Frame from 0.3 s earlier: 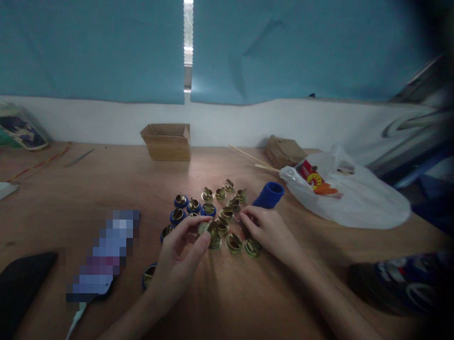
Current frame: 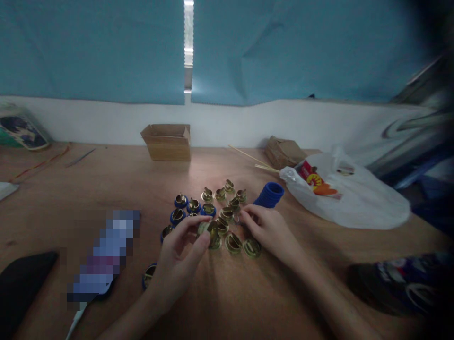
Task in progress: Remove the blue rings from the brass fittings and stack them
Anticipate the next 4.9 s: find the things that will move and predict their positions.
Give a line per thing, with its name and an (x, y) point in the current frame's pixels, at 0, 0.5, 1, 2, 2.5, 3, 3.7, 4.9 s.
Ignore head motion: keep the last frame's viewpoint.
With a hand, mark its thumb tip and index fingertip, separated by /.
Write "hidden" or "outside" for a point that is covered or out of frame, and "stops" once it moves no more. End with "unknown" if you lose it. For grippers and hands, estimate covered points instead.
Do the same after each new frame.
brass fitting: (205, 230) (209, 230) (219, 243) (266, 262) (277, 263) (278, 261) (273, 257) (277, 257)
blue ring: hidden hidden (208, 217) (204, 225) (208, 225) (208, 226) (209, 224) (284, 185)
left hand: (208, 231)/(211, 221) (213, 240)/(214, 219) (212, 252)/(220, 229) (200, 233)/(208, 223) (200, 236)/(208, 226) (202, 236)/(209, 227) (202, 234)/(206, 224) (212, 240)/(219, 232)
right hand: (243, 212)/(240, 219) (244, 214)/(239, 220) (220, 251)/(217, 232) (274, 265)/(267, 265) (279, 261)/(269, 259) (277, 257)/(276, 254) (272, 244)/(282, 247) (276, 192)/(284, 177)

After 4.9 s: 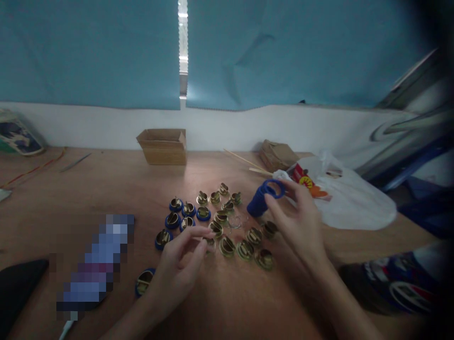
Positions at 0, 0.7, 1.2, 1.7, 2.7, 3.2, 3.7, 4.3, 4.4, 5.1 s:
brass fitting: (187, 223) (187, 223) (187, 223) (193, 232) (213, 245) (212, 242) stops
blue ring: (187, 227) (187, 227) (187, 227) (196, 233) (214, 239) stops
left hand: (205, 243)/(212, 235) (189, 231)/(196, 228) (183, 230)/(189, 212) (191, 232)/(198, 222) (206, 254)/(211, 233) (205, 247)/(210, 236) (203, 244)/(207, 234) (202, 248)/(209, 239) (199, 245)/(203, 235) (200, 245)/(197, 236)
right hand: (267, 195)/(274, 180) (266, 193)/(271, 181) (256, 205)/(260, 196) (239, 221)/(236, 220) (219, 249)/(216, 233) (221, 245)/(215, 233) (219, 243)/(216, 235) (221, 243)/(220, 240) (219, 244)/(217, 239) (215, 246)/(218, 233)

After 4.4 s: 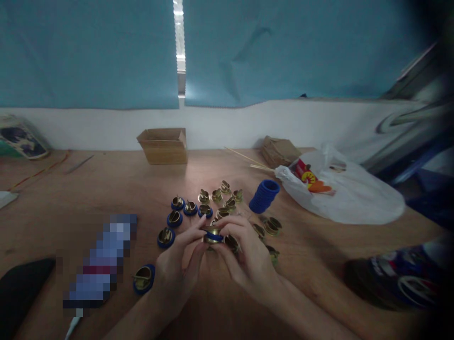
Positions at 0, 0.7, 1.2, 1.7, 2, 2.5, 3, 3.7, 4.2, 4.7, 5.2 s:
brass fitting: (214, 235) (213, 235) (213, 237) (207, 227) (209, 229) (218, 223) (208, 231) (210, 237) (208, 235) (207, 233) (211, 238)
blue ring: (214, 237) (213, 235) (213, 236) (205, 236) (208, 240) (208, 244) (210, 253) (204, 245) (203, 243) stops
left hand: (200, 242)/(204, 232) (201, 242)/(197, 233) (202, 245)/(200, 237) (196, 237)/(193, 234) (200, 238)/(197, 238) (208, 238)/(203, 231) (202, 230)/(217, 234) (218, 249)/(220, 237) (214, 245)/(213, 232) (212, 241)/(210, 230) (213, 247)/(216, 231)
right hand: (220, 240)/(217, 236) (216, 243)/(219, 230) (218, 244)/(223, 233) (217, 235)/(218, 235) (219, 228)/(220, 224) (228, 225)/(226, 225) (219, 243)/(210, 238) (220, 231)/(217, 232) (219, 233)/(210, 227) (220, 233)/(213, 230) (216, 236)/(226, 255)

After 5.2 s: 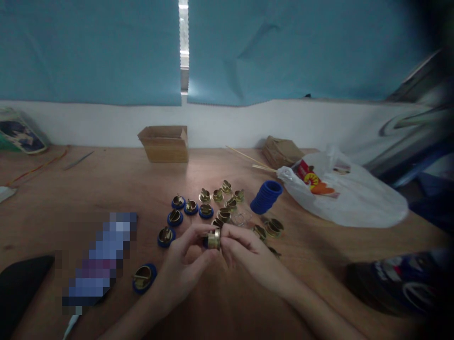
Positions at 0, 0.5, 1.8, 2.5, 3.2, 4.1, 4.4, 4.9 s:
brass fitting: (214, 239) (215, 241) (208, 235) (209, 235) (208, 235) (211, 243) (214, 249) (290, 242)
blue ring: (205, 242) hidden hidden hidden hidden (196, 244) (205, 240) (207, 234)
left hand: (215, 249)/(219, 232) (214, 248)/(218, 233) (210, 236)/(214, 234) (210, 237)/(212, 233) (210, 236)/(212, 233) (214, 249)/(212, 233) (211, 253)/(218, 238) (199, 234)/(204, 217)
right hand: (219, 237)/(229, 257) (220, 232)/(232, 259) (245, 216)/(240, 219) (243, 219)/(240, 223) (243, 217)/(241, 223) (234, 224)/(231, 226) (217, 254)/(214, 252) (296, 238)/(299, 244)

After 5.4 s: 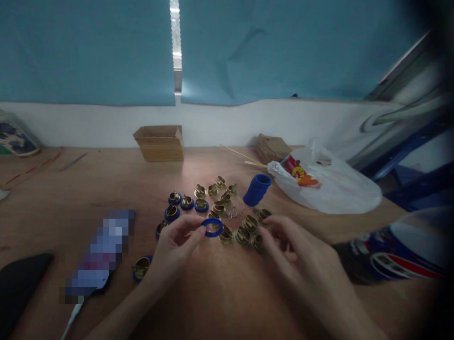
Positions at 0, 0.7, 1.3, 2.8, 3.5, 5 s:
blue ring: (212, 228) (262, 174) (264, 179) stops
brass fitting: (201, 203) (201, 203) (201, 203) (216, 207) (217, 215) (217, 223)
blue ring: (201, 207) (201, 207) (201, 207) (220, 206) (215, 209) (216, 217)
left hand: (206, 227)/(209, 223) (210, 229)/(213, 242) (213, 242)/(215, 252) (214, 203)/(209, 211) (226, 232)/(217, 211) (227, 235)/(224, 209)
right hand: (264, 234)/(262, 227) (261, 183)/(261, 173) (267, 178)/(273, 169) (225, 216)/(226, 222) (227, 217)/(222, 204) (228, 221)/(227, 226)

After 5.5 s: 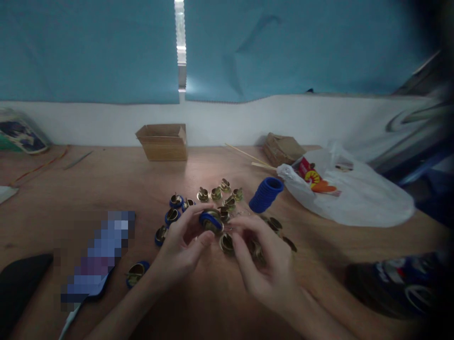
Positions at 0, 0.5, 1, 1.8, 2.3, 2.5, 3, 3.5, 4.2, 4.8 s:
brass fitting: (211, 222) (219, 230) (228, 223) (217, 230) (220, 232) (219, 231) (197, 216) (201, 219) (210, 229) (208, 225)
blue ring: (211, 220) (200, 236) (195, 237) hidden hidden hidden hidden hidden hidden hidden
left hand: (215, 231)/(214, 208) (209, 220)/(201, 224) (201, 230)/(197, 216) (219, 237)/(225, 223) (221, 240)/(229, 225) (219, 237)/(227, 221) (190, 206)/(205, 213) (194, 210)/(207, 211) (206, 219)/(216, 221) (201, 212)/(214, 218)
right hand: (234, 235)/(228, 224) (225, 227)/(238, 240) (220, 230)/(241, 233) (221, 243)/(234, 256) (226, 242)/(240, 259) (225, 241)/(237, 261) (250, 205)/(242, 204) (246, 212)/(236, 209) (242, 215)/(237, 220) (242, 213)/(237, 215)

